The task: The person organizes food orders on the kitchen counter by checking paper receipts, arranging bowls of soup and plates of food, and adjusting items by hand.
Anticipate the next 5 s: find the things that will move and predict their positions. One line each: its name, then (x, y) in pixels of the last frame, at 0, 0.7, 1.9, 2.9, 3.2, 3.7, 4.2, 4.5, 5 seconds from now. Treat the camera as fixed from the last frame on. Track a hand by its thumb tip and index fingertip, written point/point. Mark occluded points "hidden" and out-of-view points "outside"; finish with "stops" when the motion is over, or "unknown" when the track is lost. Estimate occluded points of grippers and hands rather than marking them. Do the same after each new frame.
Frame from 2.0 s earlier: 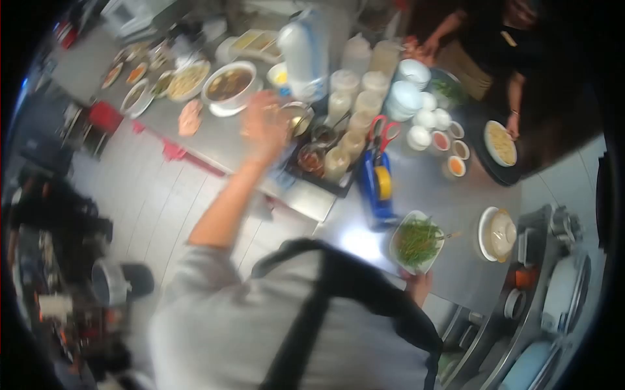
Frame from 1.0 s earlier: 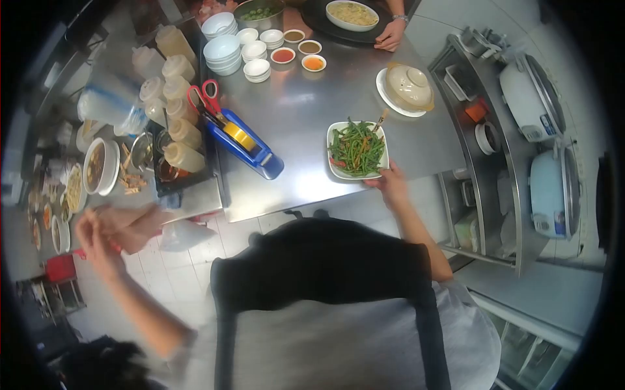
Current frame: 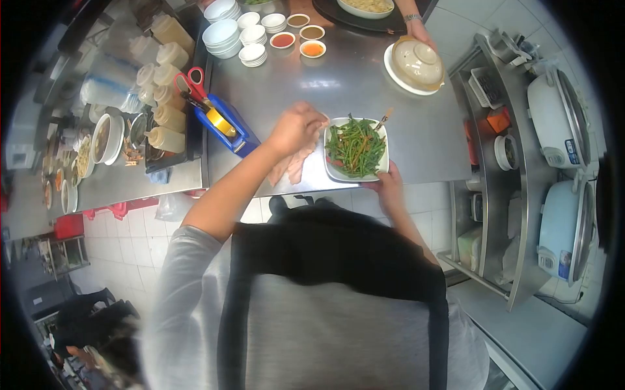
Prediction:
square white dish of green vegetables: (355, 149) (355, 144) (355, 121) outside stops
peach cloth: (291, 164) (289, 156) (328, 179) (135, 160) stops
white bowl of fried rice: (84, 156) (84, 156) (84, 156) (84, 156) (84, 156) (84, 156) (85, 188) (92, 228) (216, 237)
left hand: (316, 126)/(323, 123) (323, 145)/(329, 139) (336, 163)/(343, 163) (116, 188)/(109, 183) (109, 230)/(111, 225) (101, 271)/(103, 267) (87, 254)/(93, 246) (74, 240)/(84, 226) (87, 228)/(102, 215)
right hand: (379, 171)/(378, 156) (378, 169)/(376, 154) (374, 144)/(374, 136) (284, 61)/(288, 42) (90, 190)/(90, 190) (86, 174)/(91, 168) (94, 193)/(97, 187) (106, 240)/(110, 227) (229, 267)/(244, 252)

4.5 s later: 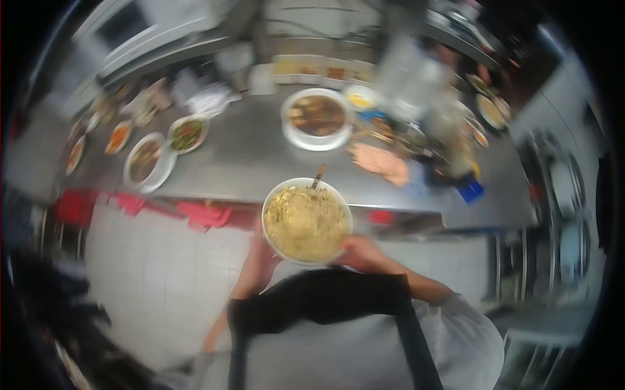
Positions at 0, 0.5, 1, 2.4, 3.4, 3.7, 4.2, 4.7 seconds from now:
white bowl of fried rice: (307, 220) (496, 238) (500, 182) hidden (499, 169) stops
square white dish of meat and green peppers: (187, 134) (187, 134) (187, 134) (194, 136) (512, 221) (510, 215) (514, 201) (514, 201)
square white dish of orange sweet-and-sour food: (119, 137) (119, 137) (119, 137) (121, 136) (154, 133) (248, 157) (295, 178) (255, 165)
metal tongs: hidden (422, 138) (422, 138) (422, 138) (422, 138) (422, 138) (422, 138) (408, 136)
left hand: (254, 229)/(267, 213) (335, 215)/(337, 207) (329, 194)/(327, 188) (118, 146)/(124, 147) (139, 162)/(147, 166) (233, 192)/(231, 185) (285, 209)/(274, 200) (241, 190)/(242, 183)
right hand: (343, 245)/(331, 229) (486, 264)/(487, 256) (499, 194)/(494, 191) (199, 137)/(201, 133) (512, 239)/(510, 236) (510, 221)/(509, 220) (536, 190)/(537, 192) (415, 129)/(417, 123)

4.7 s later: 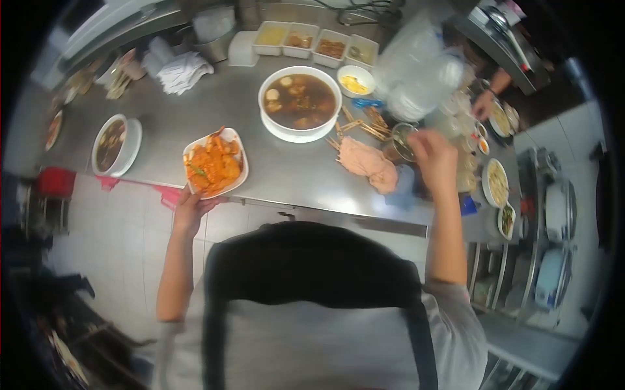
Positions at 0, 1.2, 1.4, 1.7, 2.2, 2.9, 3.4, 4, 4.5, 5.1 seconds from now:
square white dish of orange sweet-and-sour food: (216, 163) (185, 171) (181, 173) (181, 173) (178, 176) (179, 177) (176, 176) (174, 178) (179, 173) (198, 153)
metal tongs: (404, 142) (272, 133) (265, 133) (269, 149) (276, 141) (239, 130) (231, 156) (228, 153) (231, 170) (409, 150)
left hand: (201, 189)/(204, 178) (198, 190)/(199, 172) (196, 190)/(197, 171) (196, 189)/(198, 170) (196, 189)/(197, 168) (196, 186)/(199, 164) (195, 185)/(202, 168) (198, 186)/(204, 168) (200, 183)/(205, 168) (221, 182)/(220, 175)
right hand: (416, 143)/(420, 137) (265, 143)/(261, 130) (260, 142)/(257, 132) (256, 156)/(253, 146) (255, 150)/(263, 143) (213, 141)/(220, 131) (200, 172)/(200, 159) (204, 163)/(209, 157) (204, 178)/(203, 168) (389, 169)/(398, 161)

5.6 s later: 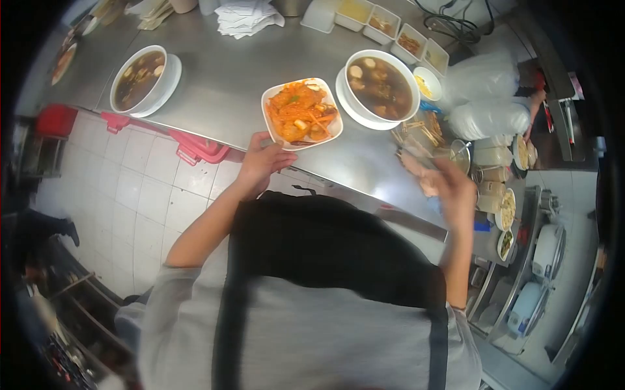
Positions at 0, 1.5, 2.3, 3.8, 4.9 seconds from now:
peach cloth: (418, 170) (418, 170) (379, 146) (363, 141) (362, 147)
square white dish of orange sweet-and-sour food: (302, 114) (301, 112) (294, 114) (278, 120) (278, 120)
left hand: (280, 142)/(276, 137) (280, 142)/(275, 136) (284, 145)/(277, 136) (246, 141)/(248, 128) (245, 140)/(248, 128)
right hand: (433, 173)/(436, 160) (448, 175)/(452, 167) (338, 118)/(336, 114) (328, 108)/(323, 102) (320, 142)/(311, 137)

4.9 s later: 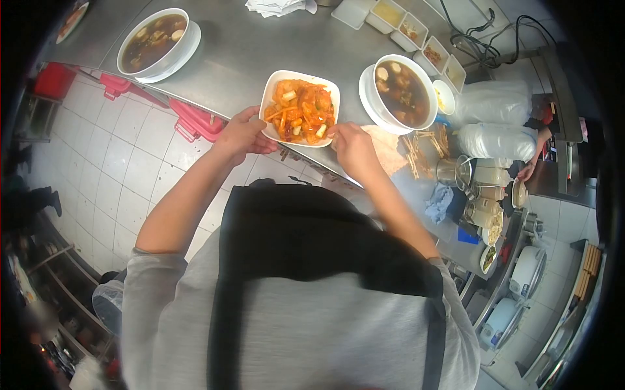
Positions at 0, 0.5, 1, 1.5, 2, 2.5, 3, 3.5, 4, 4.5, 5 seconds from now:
peach cloth: (381, 149) (365, 152) (355, 153) (336, 157) (329, 156) (329, 156) (350, 147) (343, 156) (326, 156) (333, 156) (338, 151)
square white dish of orange sweet-and-sour food: (300, 108) (300, 105) (300, 105) (302, 106) (306, 101) (308, 101) (313, 96) stops
left hand: (263, 124)/(266, 111) (266, 124)/(267, 111) (268, 124)/(267, 112) (280, 133)/(274, 120) (301, 134)/(285, 125) (305, 134)/(288, 126) (308, 131)/(293, 123) (299, 122)/(290, 120) (301, 124)/(290, 116) (301, 124)/(290, 116) (298, 118)/(289, 113)
right hand: (341, 138)/(332, 132) (354, 172)/(358, 162) (370, 140)/(375, 134) (339, 142)/(336, 130) (331, 140)/(328, 132) (327, 138)/(325, 132) (376, 146)/(374, 137) (348, 140)/(345, 126) (324, 141)/(318, 131) (335, 135)/(333, 128) (351, 125)/(345, 118)

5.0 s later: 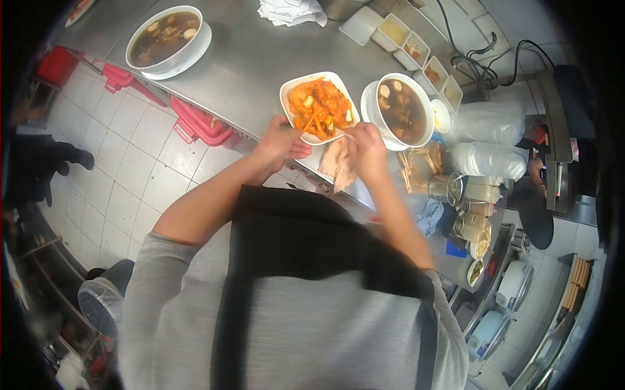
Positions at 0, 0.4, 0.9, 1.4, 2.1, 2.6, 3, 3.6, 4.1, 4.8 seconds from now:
peach cloth: (338, 163) (347, 155) (336, 154) (341, 142) (342, 145) (340, 121) (342, 138) (351, 146) stops
square white dish of orange sweet-and-sour food: (319, 107) (308, 104) (310, 102) (295, 115) (294, 114) (289, 120) (290, 119) (288, 89) (366, 41) (399, 34)
left hand: (303, 129)/(293, 123) (273, 111)/(268, 111) (301, 127)/(287, 120) (268, 124)/(265, 109) (267, 124)/(260, 111) (262, 127)/(263, 114) (260, 126)/(259, 112) (269, 103)/(259, 87) (351, 47)/(343, 38) (386, 36)/(377, 28)
right hand: (353, 139)/(349, 131) (369, 138)/(367, 131) (338, 150)/(330, 143) (342, 110)/(337, 102) (353, 140)/(348, 132) (352, 114)/(348, 106) (352, 141)/(345, 135) (421, 54)/(418, 54) (423, 57)/(421, 58) (449, 42)/(447, 36)

